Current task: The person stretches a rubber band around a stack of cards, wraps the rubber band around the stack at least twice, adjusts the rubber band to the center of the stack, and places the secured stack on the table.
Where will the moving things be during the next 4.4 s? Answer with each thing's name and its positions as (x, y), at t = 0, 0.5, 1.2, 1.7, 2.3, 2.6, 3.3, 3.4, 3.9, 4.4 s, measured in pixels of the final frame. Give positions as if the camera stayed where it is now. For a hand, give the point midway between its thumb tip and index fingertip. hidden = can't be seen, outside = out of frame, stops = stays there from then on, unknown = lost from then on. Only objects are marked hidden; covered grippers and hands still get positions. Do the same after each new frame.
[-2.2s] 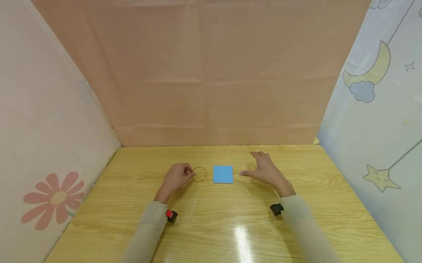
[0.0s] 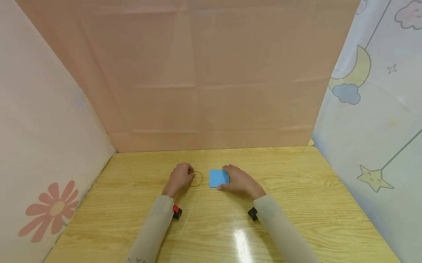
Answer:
stack of blue and yellow cards: (219, 178) (219, 178) (218, 178) (219, 177) (217, 180) (219, 180) (220, 178) (220, 178) (223, 177) (229, 183)
right hand: (223, 179) (223, 179) (222, 179) (223, 179) (222, 180) (226, 177) (233, 180) (231, 180) (233, 178) (239, 183)

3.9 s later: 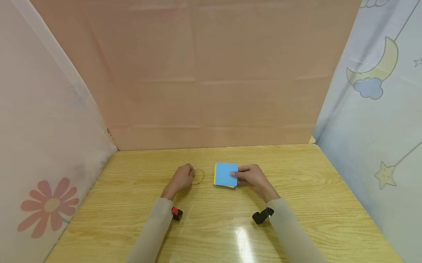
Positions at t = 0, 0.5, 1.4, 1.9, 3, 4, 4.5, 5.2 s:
stack of blue and yellow cards: (226, 175) (232, 180) (230, 183) (230, 184) (228, 181) (232, 177) stops
thin brown rubber band: (198, 176) (200, 177) (210, 170) (214, 170) (220, 175) (223, 173) (224, 172) (227, 173)
left hand: (196, 175) (202, 178) (212, 169) (218, 168) (223, 179) (223, 184) (226, 189) (228, 189)
right hand: (235, 175) (241, 181) (240, 184) (239, 185) (238, 183) (241, 179) stops

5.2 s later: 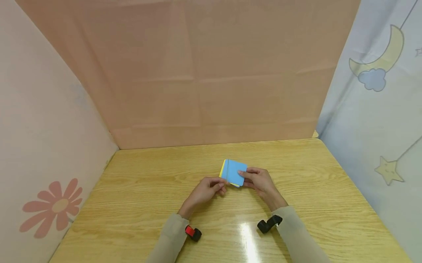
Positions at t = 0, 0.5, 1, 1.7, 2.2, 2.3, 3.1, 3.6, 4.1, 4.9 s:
stack of blue and yellow cards: (233, 173) (233, 173) (235, 173) (234, 167) (230, 172) (230, 173) (227, 183) (227, 184) (228, 182) (230, 175)
thin brown rubber band: (228, 171) (228, 172) (228, 170) (226, 165) (223, 169) (222, 170) (217, 183) (218, 184) (219, 183) (222, 174)
left hand: (229, 187) (237, 193) (238, 183) (229, 180) (218, 179) (217, 180) (215, 178) (216, 178) (219, 175) (220, 181)
right hand: (243, 174) (244, 174) (244, 174) (245, 170) (241, 172) (240, 173) (235, 183) (235, 182) (238, 180) (242, 173)

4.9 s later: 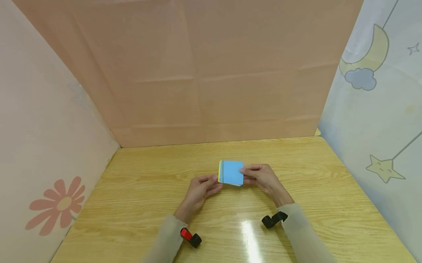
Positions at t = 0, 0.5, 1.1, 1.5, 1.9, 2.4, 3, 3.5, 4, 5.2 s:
left hand: (221, 180) (227, 180) (227, 178) (228, 178) (228, 179) (228, 179) (231, 179) (224, 175) (224, 176) (229, 176)

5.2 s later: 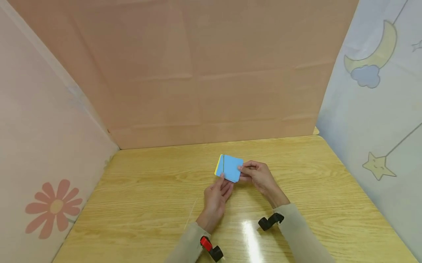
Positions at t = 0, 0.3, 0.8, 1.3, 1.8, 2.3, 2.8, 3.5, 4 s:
stack of blue and yellow cards: (229, 168) (229, 168) (230, 167) (229, 165) (231, 168) (229, 173) (229, 175) (228, 178) (228, 184)
thin brown rubber band: (224, 166) (223, 167) (224, 165) (225, 164) (225, 167) (224, 172) (223, 175) (222, 178) (222, 184)
left hand: (229, 176) (225, 175) (228, 175) (233, 175) (229, 176) (222, 174) (221, 174) (220, 178) (221, 182)
right hand: (243, 169) (242, 170) (242, 169) (243, 167) (244, 169) (242, 172) (242, 173) (240, 172) (235, 164)

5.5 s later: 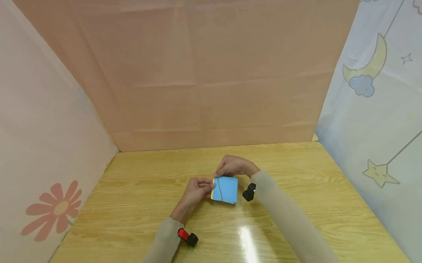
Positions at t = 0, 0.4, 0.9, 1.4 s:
stack of blue and yellow cards: (225, 190) (221, 186) (221, 182) (219, 181)
thin brown rubber band: (220, 189) (218, 185) (218, 182) (217, 181)
left hand: (218, 186) (214, 183) (215, 179) (213, 178)

